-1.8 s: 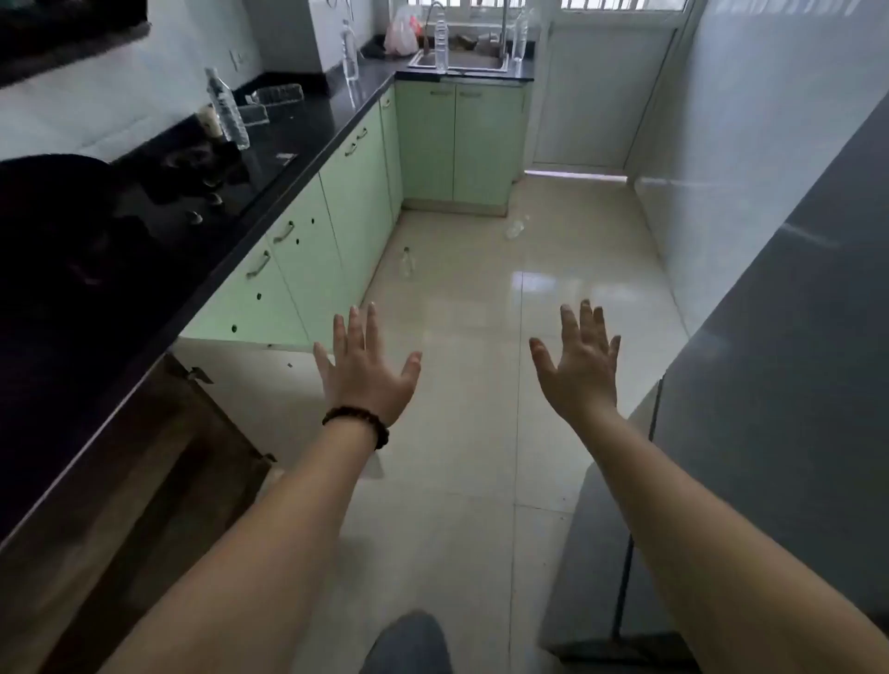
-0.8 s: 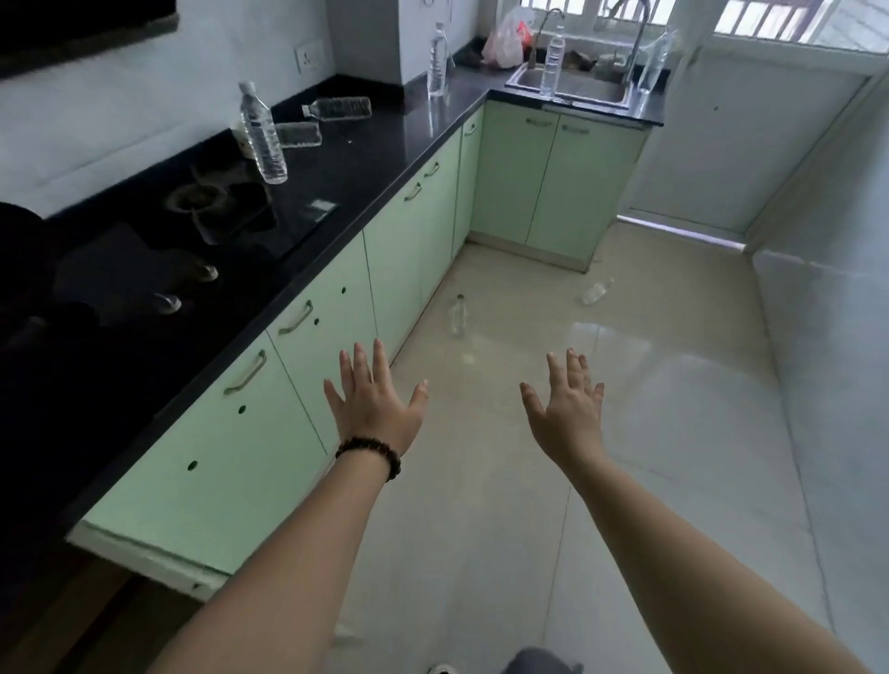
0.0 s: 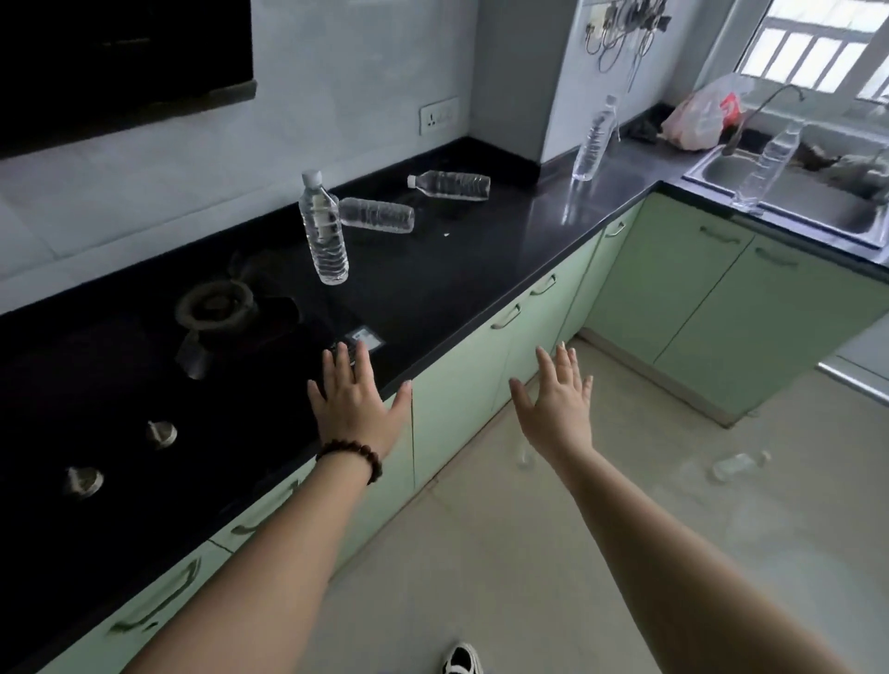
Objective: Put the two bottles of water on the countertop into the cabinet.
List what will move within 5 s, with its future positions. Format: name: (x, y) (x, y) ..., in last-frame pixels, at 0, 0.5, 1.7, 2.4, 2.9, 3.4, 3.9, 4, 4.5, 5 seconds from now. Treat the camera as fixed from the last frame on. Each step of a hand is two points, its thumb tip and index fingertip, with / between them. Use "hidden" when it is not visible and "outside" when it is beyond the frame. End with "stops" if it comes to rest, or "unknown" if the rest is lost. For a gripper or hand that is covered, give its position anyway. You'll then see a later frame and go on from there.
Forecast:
clear water bottle with white cap: (324, 229) (324, 229) (323, 230) (330, 221) (296, 323) outside outside outside hidden hidden
clear water bottle with white cap: (372, 215) (372, 215) (370, 215) (386, 191) (318, 242) (292, 560) outside outside hidden outside
left hand: (404, 380)/(356, 339) (368, 276)/(319, 254) (342, 213)/(314, 217) (347, 200)/(320, 209) (305, 289)/(277, 316) outside outside unknown
right hand: (514, 376)/(542, 344) (449, 265)/(464, 240) (365, 221)/(370, 198) (387, 197)/(388, 181) (331, 254)/(321, 229) (331, 581)/(294, 540) outside outside unknown

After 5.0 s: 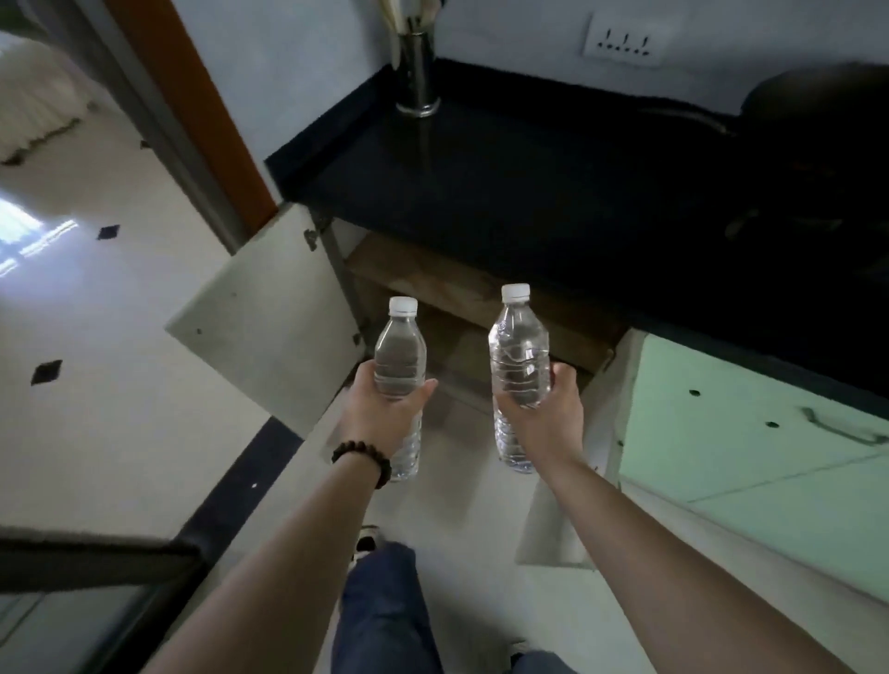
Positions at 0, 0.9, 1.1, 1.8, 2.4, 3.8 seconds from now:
clear water bottle with white cap: (400, 386) (435, 341) (466, 331) (501, 310) (501, 312) (505, 288)
clear water bottle with white cap: (520, 378) (495, 355) (514, 345) (530, 322) (523, 321) (527, 296)
left hand: (432, 383)/(405, 373) (455, 326)/(438, 332) (480, 330)/(476, 329) (515, 302)/(508, 298) (499, 338)/(500, 305) (498, 320)/(504, 288)
right hand: (497, 390)/(540, 372) (478, 351)/(505, 353) (501, 340)/(519, 336) (526, 308)/(538, 316) (508, 337)/(531, 316) (513, 328)/(554, 316)

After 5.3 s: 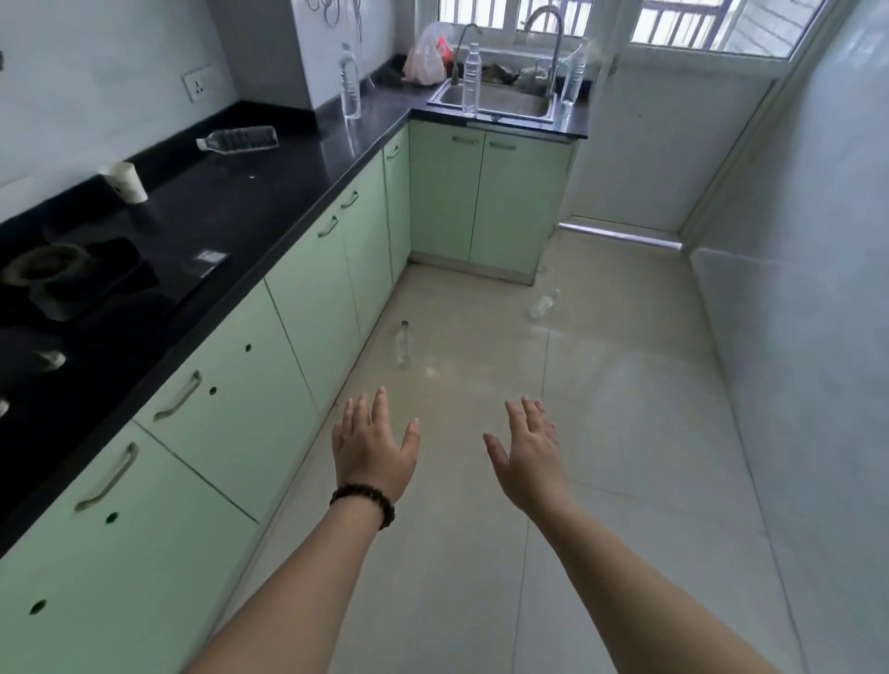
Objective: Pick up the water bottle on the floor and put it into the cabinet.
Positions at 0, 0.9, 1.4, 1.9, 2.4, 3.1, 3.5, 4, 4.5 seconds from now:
clear water bottle with green cap: (403, 343) (403, 343) (403, 343) (403, 343) (404, 337) (402, 243) (378, 144) (282, 127) (213, 122)
left hand: (411, 418)/(375, 386) (415, 244)/(394, 234) (425, 238)/(406, 238) (418, 298)/(399, 302) (415, 339)/(398, 338) (412, 238)/(392, 238) (390, 140)/(369, 137) (294, 116)/(270, 120) (225, 111)/(199, 113)
right hand: (488, 428)/(512, 394) (464, 235)/(478, 227) (460, 219)/(464, 215) (438, 273)/(438, 267) (433, 303)/(433, 295) (430, 217)/(429, 209) (411, 141)/(408, 131) (328, 118)/(321, 105) (247, 125)/(234, 109)

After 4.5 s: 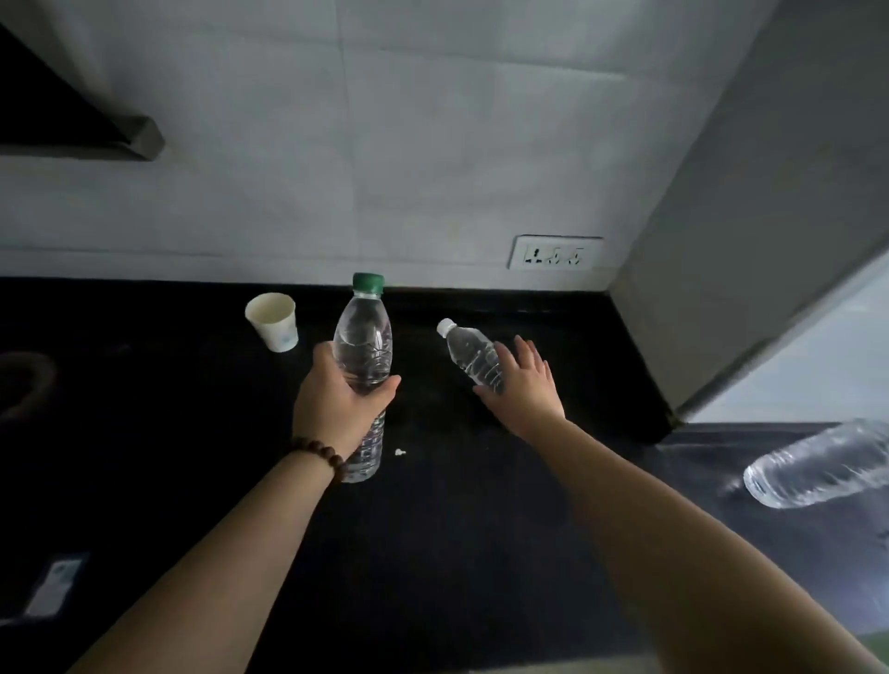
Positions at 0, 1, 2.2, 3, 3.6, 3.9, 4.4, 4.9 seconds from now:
clear water bottle with green cap: (361, 378) (256, 498) hidden hidden hidden hidden hidden outside
clear water bottle with white cap: (481, 361) (382, 395) hidden hidden hidden hidden outside outside
left hand: (398, 377)/(354, 351) (296, 467)/(224, 479) unknown
right hand: (478, 384)/(502, 338) (380, 419)/(405, 384) unknown

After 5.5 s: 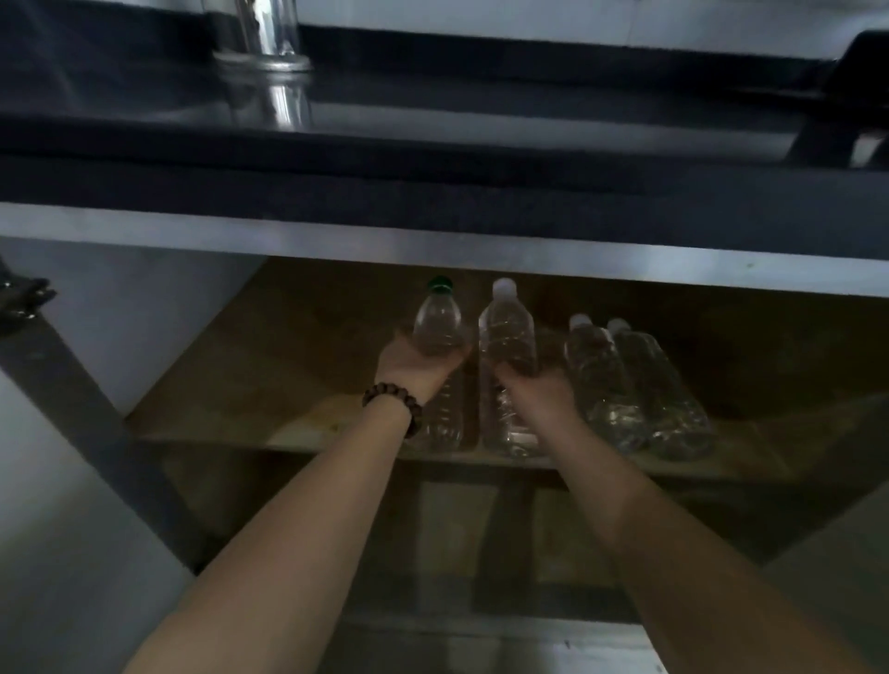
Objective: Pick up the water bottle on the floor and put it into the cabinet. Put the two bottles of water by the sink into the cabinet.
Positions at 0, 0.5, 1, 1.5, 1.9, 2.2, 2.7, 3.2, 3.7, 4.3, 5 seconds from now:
clear water bottle with green cap: (439, 364) (459, 369) (471, 377) (496, 319) (496, 319) hidden hidden hidden hidden hidden hidden
clear water bottle with white cap: (508, 367) (509, 370) (540, 381) (588, 348) (588, 348) hidden hidden hidden hidden hidden hidden
left hand: (476, 341)/(433, 337) (475, 340)/(467, 344) (494, 391)/(448, 363) unknown
right hand: (496, 361)/(504, 362) (507, 334)/(511, 349) (521, 383)/(544, 354) unknown

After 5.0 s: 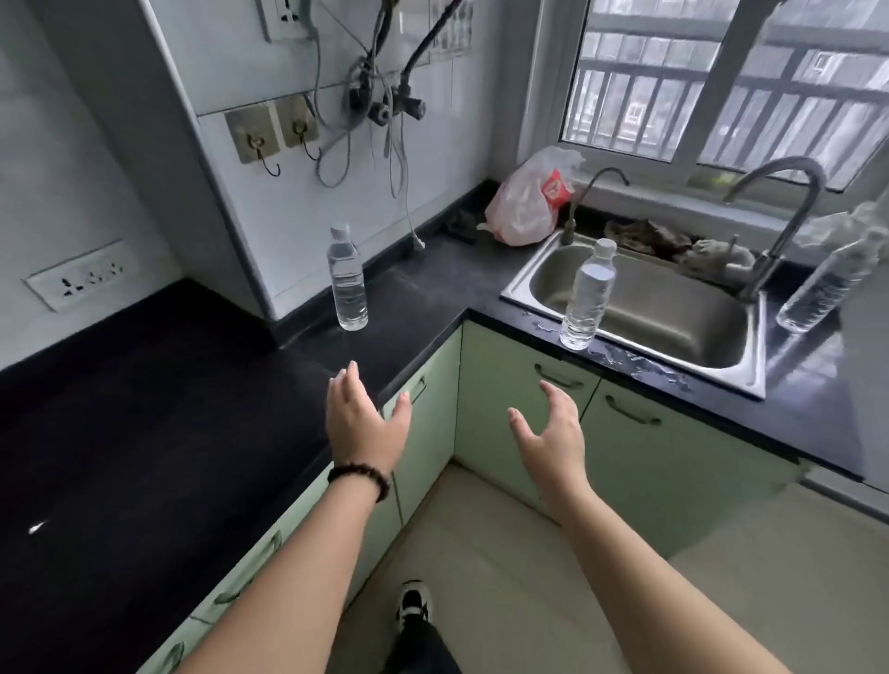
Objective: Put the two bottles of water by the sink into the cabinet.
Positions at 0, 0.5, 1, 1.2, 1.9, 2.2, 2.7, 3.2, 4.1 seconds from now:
clear water bottle with white cap: (347, 279) (345, 275) (412, 267) (468, 270) (490, 288) (464, 305) (270, 513) hidden hidden
clear water bottle with white cap: (588, 295) (588, 295) (588, 295) (588, 295) (588, 293) (555, 298) (381, 418) hidden hidden
left hand: (403, 391)/(351, 365) (377, 274)/(320, 258) (430, 264)/(405, 254) (486, 266)/(461, 252) (518, 283)/(487, 270) (496, 297)/(459, 288) (315, 478)/(241, 511) unknown
right hand: (512, 409)/(541, 381) (441, 296)/(466, 277) (477, 293)/(504, 277) (519, 306)/(548, 294) (567, 301)/(593, 291) (539, 314)/(557, 293) (373, 453)/(385, 410) unknown

